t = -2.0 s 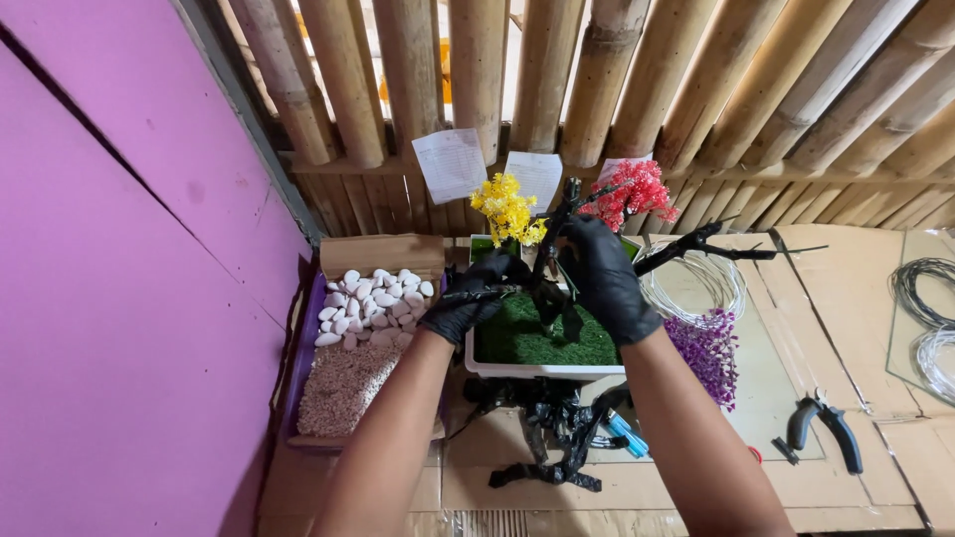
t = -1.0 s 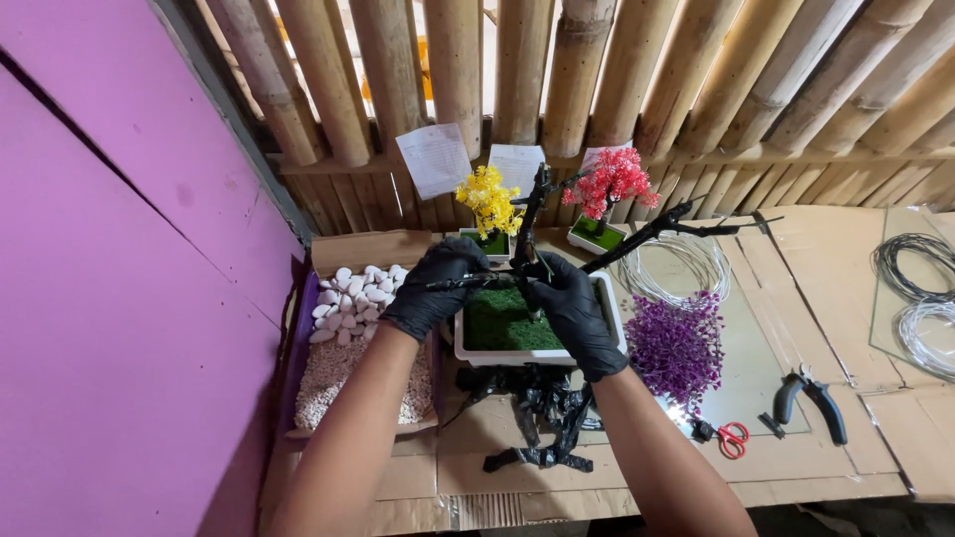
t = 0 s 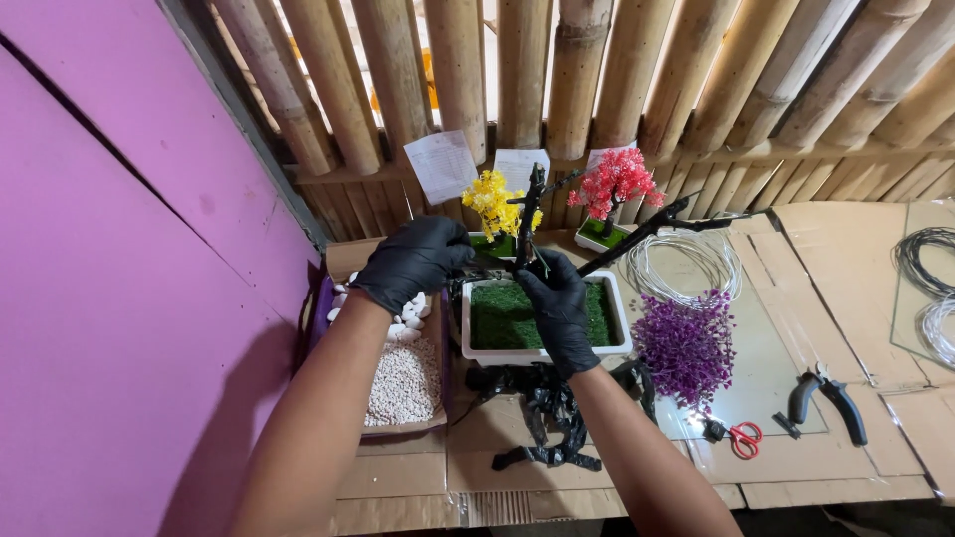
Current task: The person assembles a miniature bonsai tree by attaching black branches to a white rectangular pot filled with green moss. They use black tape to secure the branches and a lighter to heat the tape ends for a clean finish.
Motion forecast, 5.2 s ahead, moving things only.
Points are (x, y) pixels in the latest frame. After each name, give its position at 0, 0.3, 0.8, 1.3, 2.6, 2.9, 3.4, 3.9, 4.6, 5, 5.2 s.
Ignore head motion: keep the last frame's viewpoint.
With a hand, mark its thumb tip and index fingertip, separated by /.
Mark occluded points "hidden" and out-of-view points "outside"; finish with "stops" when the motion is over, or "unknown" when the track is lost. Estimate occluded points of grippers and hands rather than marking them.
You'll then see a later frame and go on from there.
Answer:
black tape strip: (485, 264) (505, 270) (526, 308) (520, 309) (523, 295) (524, 300) (522, 298) (518, 297) (506, 284) stops
left hand: (474, 251)/(471, 253) (504, 264)/(489, 268) (549, 325)/(544, 311) (518, 342)/(518, 339) (536, 282)/(532, 285) (527, 288)/(534, 294) (525, 297)/(523, 290) (519, 292)/(518, 282) (500, 277)/(497, 285) (493, 296)/(497, 294) (495, 290)/(495, 287)
right hand: (509, 267)/(527, 250) (508, 270)/(525, 257) (517, 270)/(529, 260) (532, 286)/(534, 261) (534, 292)/(528, 269) stops

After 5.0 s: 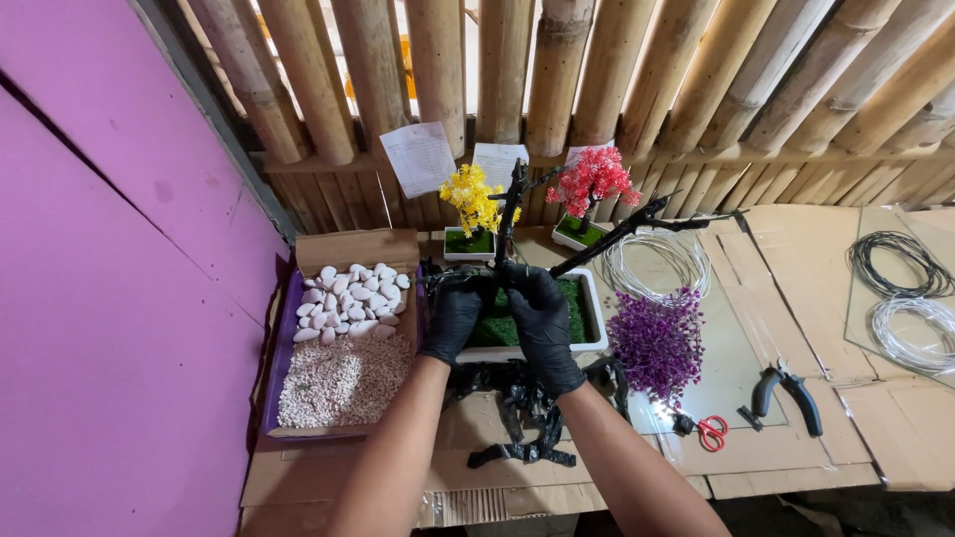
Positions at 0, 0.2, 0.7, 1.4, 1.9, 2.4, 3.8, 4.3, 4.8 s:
black tape strip: (486, 279) (488, 277) (489, 263) (489, 241) (491, 238) (487, 255) (496, 281) (479, 276) (487, 356)
left hand: (469, 291)/(473, 289) (471, 285)/(471, 282) (490, 250)/(489, 230) (500, 228)/(478, 237) (499, 226)/(486, 221) (462, 196)/(464, 185) (484, 295)/(481, 279) (484, 311)/(478, 297) (466, 367)/(472, 334)
right hand: (505, 288)/(511, 264) (507, 289)/(511, 264) (515, 284)/(516, 260) (526, 276)/(522, 254) (500, 224)/(495, 239) (500, 232)/(499, 241) (532, 313)/(529, 303) (484, 276)/(474, 282) (482, 296)/(483, 304)

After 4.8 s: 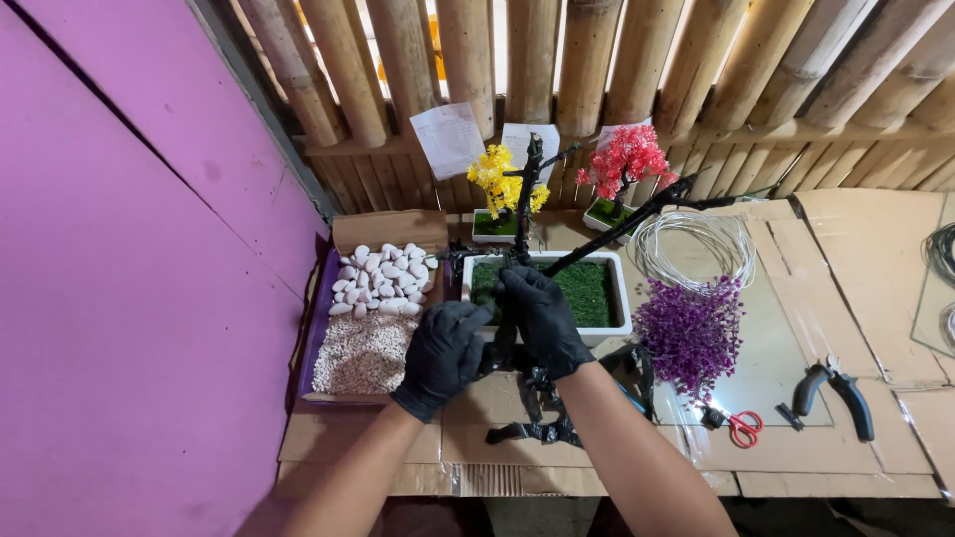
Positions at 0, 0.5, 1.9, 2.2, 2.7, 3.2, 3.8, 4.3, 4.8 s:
black tape strip: (504, 331) (504, 315) (485, 265) (488, 260) (493, 242) (509, 236) (500, 258) (496, 290) (490, 280)
left hand: (484, 342)/(491, 310) (498, 277)/(495, 273) (497, 240)/(494, 244) (495, 236)/(495, 235) (507, 230)/(509, 223) (504, 248)/(511, 243) (514, 299)/(503, 284) (502, 327)/(503, 311) (461, 276)/(474, 275)
right hand: (500, 271)/(501, 280) (495, 274)/(495, 282) (474, 257)/(470, 251) (460, 270)/(466, 260) (521, 344)/(522, 313) (536, 343)/(533, 320) (507, 248)/(491, 260) (498, 270)/(493, 271) (483, 284)/(490, 289)

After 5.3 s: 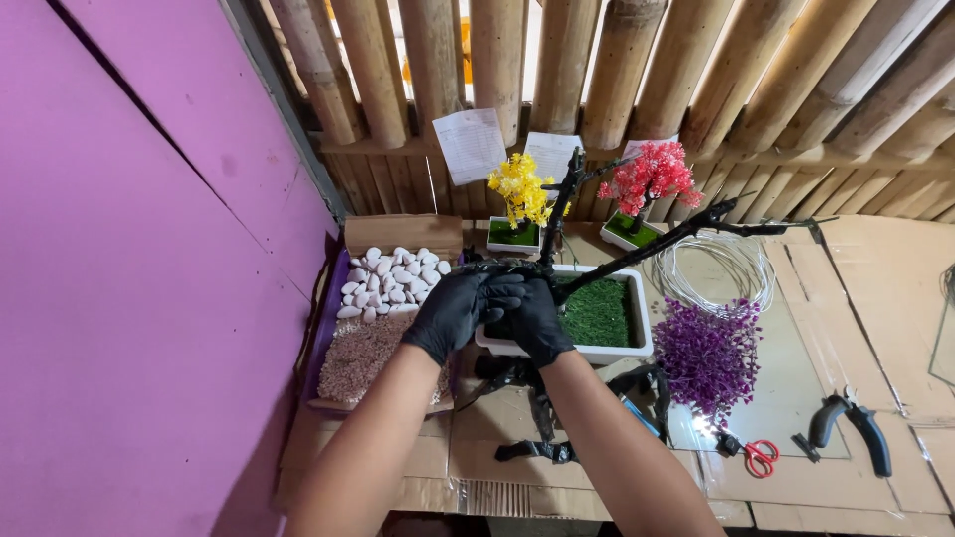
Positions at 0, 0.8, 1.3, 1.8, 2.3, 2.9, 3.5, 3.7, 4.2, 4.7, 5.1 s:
black tape strip: (504, 283) (504, 271) (509, 210) (537, 239) (542, 310) (518, 289) (499, 287) (492, 271) (503, 267) (508, 258) (517, 257)
left hand: (501, 263)/(510, 267) (511, 246)/(510, 253) (526, 237)/(525, 239) (542, 244)/(549, 239) (524, 284)/(521, 290) (520, 332)/(521, 308) (504, 282)/(522, 282) (501, 254)/(508, 265) (506, 250)/(504, 257) (513, 249)/(513, 250) (520, 251)/(521, 242)
right hand: (502, 288)/(497, 298) (492, 244)/(485, 253) (530, 341)/(531, 307) (561, 389)/(556, 360) (576, 380)/(568, 354) (516, 288)/(513, 289) (503, 283)/(503, 289) (496, 273)/(496, 282) (494, 258)/(493, 256) (548, 370)/(541, 342) (565, 400)/(557, 374)

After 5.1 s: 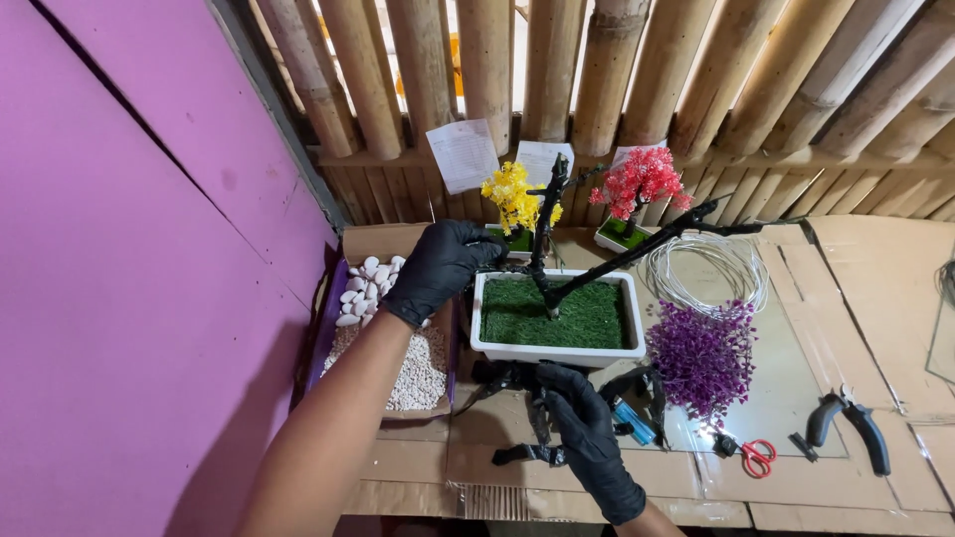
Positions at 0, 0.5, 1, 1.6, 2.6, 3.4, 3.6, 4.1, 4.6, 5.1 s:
black tape strip: (501, 257) (502, 266) (517, 281) (520, 299) (493, 285) (489, 271) (497, 268) (496, 257) (507, 265) (504, 276)
left hand: (504, 250)/(506, 242) (501, 265)/(507, 258) (518, 286)/(518, 272) (522, 340)/(520, 316) (493, 284)/(502, 287) (504, 253)/(503, 264) (498, 250)/(494, 252) (504, 246)/(501, 249) (509, 258)/(505, 263) (488, 276)/(505, 271)
right hand: (552, 395)/(544, 370) (558, 411)/(549, 389) (530, 277)/(506, 284) (519, 280)/(520, 291) (499, 274)/(496, 288) (500, 263)/(497, 264) (481, 268)/(485, 261) (522, 342)/(522, 314) (555, 379)/(548, 361) (549, 379)/(538, 362)

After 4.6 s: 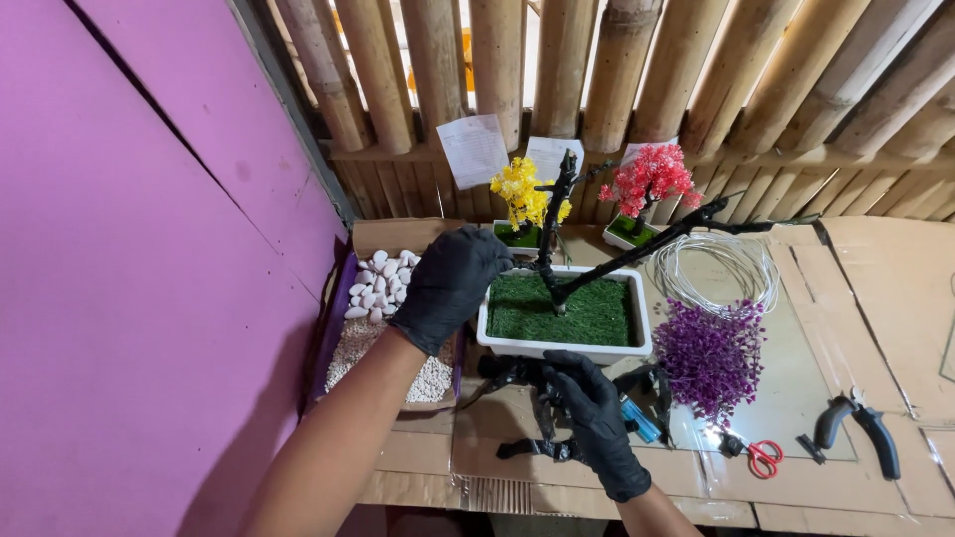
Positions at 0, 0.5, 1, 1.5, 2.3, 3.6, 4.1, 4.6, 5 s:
black tape strip: (509, 260) (505, 270) (507, 262) (506, 280) (486, 300) (485, 280) (496, 268) (517, 236) (514, 247)
left hand: (510, 253)/(507, 258) (490, 270)/(506, 266) (485, 268)/(493, 256) (494, 291)/(495, 270) (483, 335)/(480, 312) (493, 250)/(497, 276) (502, 256)/(498, 264) (517, 253)/(510, 252) (508, 242)/(505, 245)
right hand: (555, 374)/(548, 356) (548, 374)/(537, 357) (513, 288)/(513, 251) (513, 290)/(504, 282) (492, 277)/(497, 285) (490, 266)/(489, 278) (489, 254)/(490, 249) (525, 266)/(520, 235) (496, 256)/(495, 240)

